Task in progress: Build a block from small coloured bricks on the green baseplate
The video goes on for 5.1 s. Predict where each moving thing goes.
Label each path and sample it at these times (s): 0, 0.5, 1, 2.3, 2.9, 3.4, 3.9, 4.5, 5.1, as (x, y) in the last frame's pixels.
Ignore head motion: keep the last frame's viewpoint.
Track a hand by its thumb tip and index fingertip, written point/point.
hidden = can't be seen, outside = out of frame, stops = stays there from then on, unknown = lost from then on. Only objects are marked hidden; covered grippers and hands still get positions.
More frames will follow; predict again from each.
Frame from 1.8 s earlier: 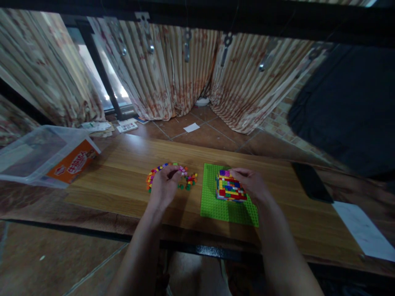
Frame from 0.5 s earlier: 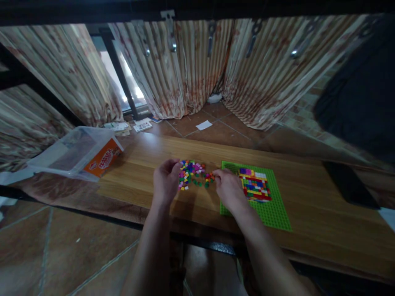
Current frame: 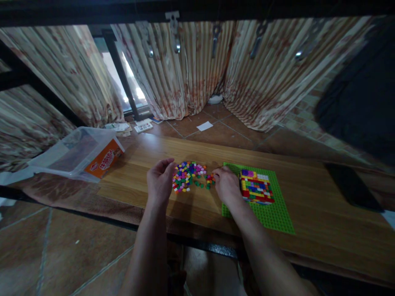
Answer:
small yellow brick: (214, 174) (269, 170) (254, 171) (256, 171) hidden hidden hidden hidden hidden
small green brick: (209, 187) (209, 187) (209, 187) (209, 187) (209, 187) (208, 185) (206, 183) (269, 170) (257, 174)
left hand: (177, 163)/(175, 160) (187, 164)/(184, 162) (194, 166)/(190, 163) (195, 167)/(194, 165) (191, 166)/(190, 164) (190, 166)/(189, 164) (189, 165)/(187, 164) (192, 165)/(190, 165) (194, 166)/(192, 164)
right hand: (216, 175)/(210, 176) (269, 170)/(264, 168) (259, 172)/(252, 172) (255, 171)/(251, 172) (261, 159)/(257, 158) (209, 182)/(210, 183) (207, 182)/(205, 184) (267, 169)/(265, 172) (258, 174)/(256, 176)

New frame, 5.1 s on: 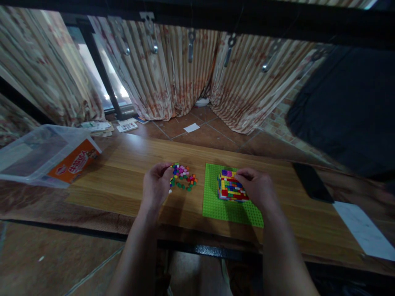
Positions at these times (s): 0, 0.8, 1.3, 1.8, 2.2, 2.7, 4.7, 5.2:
small green brick: (189, 188) (189, 188) (189, 188) (188, 189) (188, 188) (239, 174) hidden hidden
left hand: (175, 168)/(174, 166) (175, 169)/(174, 166) (173, 169)/(173, 166) (171, 168)/(171, 167) (171, 168)/(171, 166) (196, 181)/(198, 179) (197, 204)/(198, 201) (198, 203)/(199, 201)
right hand: (236, 175)/(235, 176) (233, 172)/(232, 173) (240, 167)/(239, 169) (190, 191)/(186, 191) (191, 190)/(188, 192) (240, 180)/(236, 179) unknown

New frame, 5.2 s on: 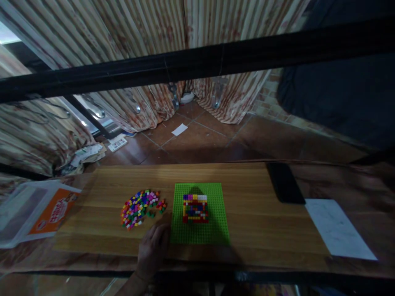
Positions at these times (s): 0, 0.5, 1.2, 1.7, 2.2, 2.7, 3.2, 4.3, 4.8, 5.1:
small green brick: hidden hidden (222, 208) (204, 193) (201, 192) (199, 192) (200, 192) hidden hidden hidden
small green brick: hidden hidden hidden hidden hidden hidden hidden (162, 211) (161, 221) (200, 210)
left hand: (166, 230)/(170, 227) (168, 229)/(170, 227) (167, 228)/(170, 227) (167, 229)/(170, 230) (167, 230)/(170, 229) (167, 230)/(171, 228) (167, 229)/(171, 228) (168, 237)/(169, 238) stops

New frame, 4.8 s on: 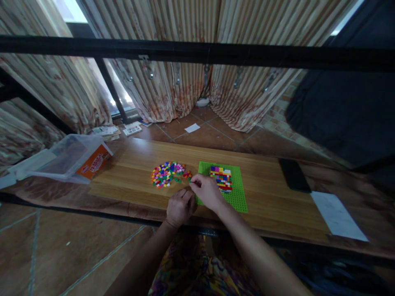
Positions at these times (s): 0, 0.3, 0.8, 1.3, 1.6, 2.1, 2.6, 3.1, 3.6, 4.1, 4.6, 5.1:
small green brick: (190, 183) (227, 177) (228, 167) (227, 168) (227, 168) (227, 167) hidden hidden hidden hidden hidden hidden
small green brick: hidden hidden hidden hidden hidden hidden hidden (179, 180) (179, 179) (207, 183) (230, 172) (225, 169)
right hand: (192, 183)/(191, 185) (226, 178)/(226, 179) (230, 170)/(226, 169) (229, 170)/(220, 163) (228, 170)/(220, 159) (228, 171)/(222, 159) (210, 178)/(206, 178) (182, 184)/(179, 182) (181, 182)/(180, 184) (206, 184)/(208, 183) (232, 173)/(227, 173) (225, 170)/(223, 170)

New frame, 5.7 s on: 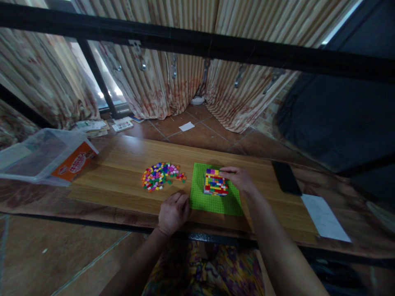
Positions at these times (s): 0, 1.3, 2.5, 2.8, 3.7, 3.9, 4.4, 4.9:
small green brick: hidden (182, 182) (225, 173) (225, 169) (222, 171) (220, 170) (220, 172) hidden
left hand: (187, 201)/(188, 201) (187, 203)/(187, 205) (187, 201)/(188, 203) (187, 201)/(188, 202) (187, 201)/(188, 202) (187, 202)/(188, 201) (187, 202)/(188, 202) (165, 199)/(167, 197)
right hand: (219, 173)/(220, 172) (184, 185)/(181, 186) (227, 173)/(224, 173) (224, 173)/(222, 169) (220, 172)/(221, 173) (219, 173)/(219, 173) (219, 173)/(219, 173) (235, 169)/(233, 176)

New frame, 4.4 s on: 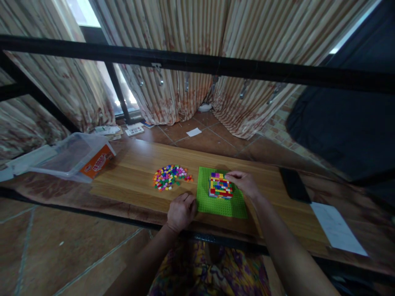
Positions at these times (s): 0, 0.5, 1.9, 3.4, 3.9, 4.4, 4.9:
pile of small coloured bricks: (171, 177) (171, 177) (173, 174) (178, 181) stops
left hand: (194, 202)/(195, 203) (174, 198)/(176, 196) (170, 170)/(173, 165) (174, 168)/(180, 168) (160, 174)/(163, 169) (154, 172)/(153, 167) (154, 172)/(153, 167)
right hand: (225, 176)/(225, 177) (241, 173)/(238, 179) (174, 173)/(175, 166) (171, 193)/(178, 177) (192, 196)/(190, 188) (201, 194)/(193, 185) (197, 186)/(191, 186)

